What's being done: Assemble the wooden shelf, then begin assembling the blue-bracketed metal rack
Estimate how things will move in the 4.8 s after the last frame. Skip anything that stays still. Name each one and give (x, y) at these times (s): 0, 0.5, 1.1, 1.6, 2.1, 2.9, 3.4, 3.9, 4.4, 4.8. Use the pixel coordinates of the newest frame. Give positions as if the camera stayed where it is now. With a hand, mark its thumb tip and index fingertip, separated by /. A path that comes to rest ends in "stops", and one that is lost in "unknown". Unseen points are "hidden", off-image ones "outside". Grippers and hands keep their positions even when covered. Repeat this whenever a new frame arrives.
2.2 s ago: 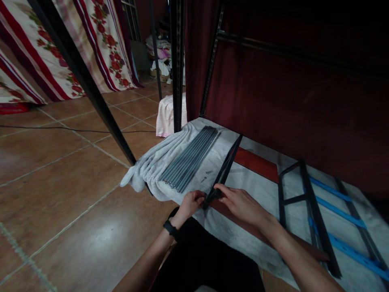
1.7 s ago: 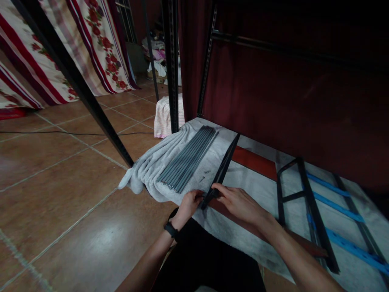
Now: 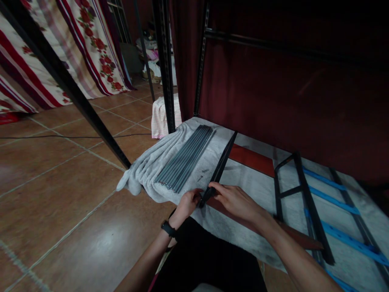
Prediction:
left hand: (198, 199)/(204, 193) (199, 199)/(205, 193) (199, 201)/(206, 195) (199, 201)/(206, 195) (199, 201)/(206, 196) (200, 199)/(203, 202) stops

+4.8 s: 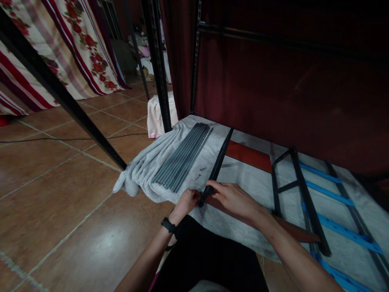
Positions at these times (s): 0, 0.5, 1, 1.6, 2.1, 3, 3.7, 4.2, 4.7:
left hand: (197, 199)/(201, 203) (197, 199)/(201, 203) (197, 200)/(202, 202) (196, 199)/(201, 200) (197, 199)/(201, 201) (197, 199)/(202, 200) (199, 177)/(202, 177) (197, 175)/(196, 174) (201, 181)/(199, 180)
right hand: (214, 195)/(205, 187) (214, 195)/(205, 187) (214, 195)/(205, 188) (213, 195)/(205, 190) (213, 196)/(205, 191) (213, 197)/(203, 189) (212, 196)/(203, 184) (216, 194)/(212, 192) (216, 195)/(209, 179)

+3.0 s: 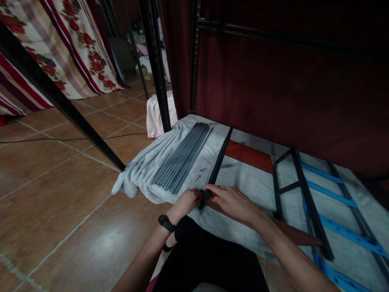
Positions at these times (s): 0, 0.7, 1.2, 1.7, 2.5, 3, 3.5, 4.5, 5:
small metal screw: (198, 178) (198, 173) (193, 173) (195, 185) (184, 184) (191, 187) hidden hidden hidden
left hand: (197, 201)/(202, 202) (199, 178)/(202, 178) (196, 177)/(196, 175) (201, 183)/(198, 182) (201, 186)/(197, 186) (202, 186)/(198, 187) (206, 188)/(201, 189) stops
right hand: (213, 199)/(203, 192) (212, 198)/(203, 186) (216, 197)/(212, 194) (217, 198)/(209, 181) (216, 198)/(210, 183) (216, 199)/(211, 185) (215, 198)/(210, 191) (216, 197)/(210, 186) (216, 197)/(211, 194)

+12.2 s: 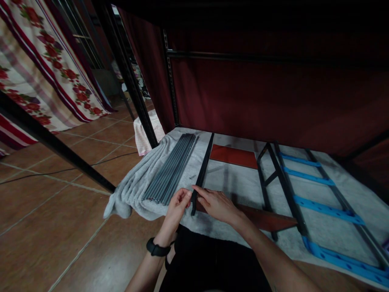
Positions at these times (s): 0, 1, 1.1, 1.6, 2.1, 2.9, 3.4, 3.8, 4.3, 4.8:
right hand: (200, 199)/(192, 187) (200, 200)/(192, 187) (200, 199)/(192, 187) (200, 199)/(192, 187) (200, 199)/(192, 187) (199, 199)/(192, 187) (200, 199)/(192, 187) (200, 200)/(193, 186) (203, 199)/(203, 200) (203, 200)/(200, 199)

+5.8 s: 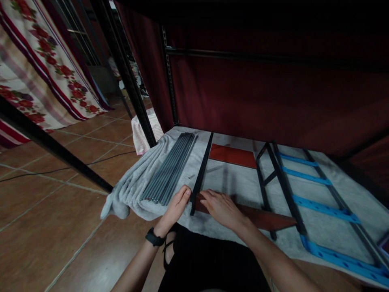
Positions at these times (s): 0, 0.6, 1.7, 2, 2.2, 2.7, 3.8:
left hand: (190, 191)/(189, 199) (189, 207)/(193, 208) (188, 206)/(191, 211) (189, 207)/(190, 211) (188, 207)/(191, 210) stops
right hand: (203, 201)/(200, 199) (202, 203)/(188, 196) (203, 201)/(191, 189) (202, 199)/(193, 197) (202, 200)/(194, 198) (201, 201)/(194, 199) (200, 201)/(193, 196)

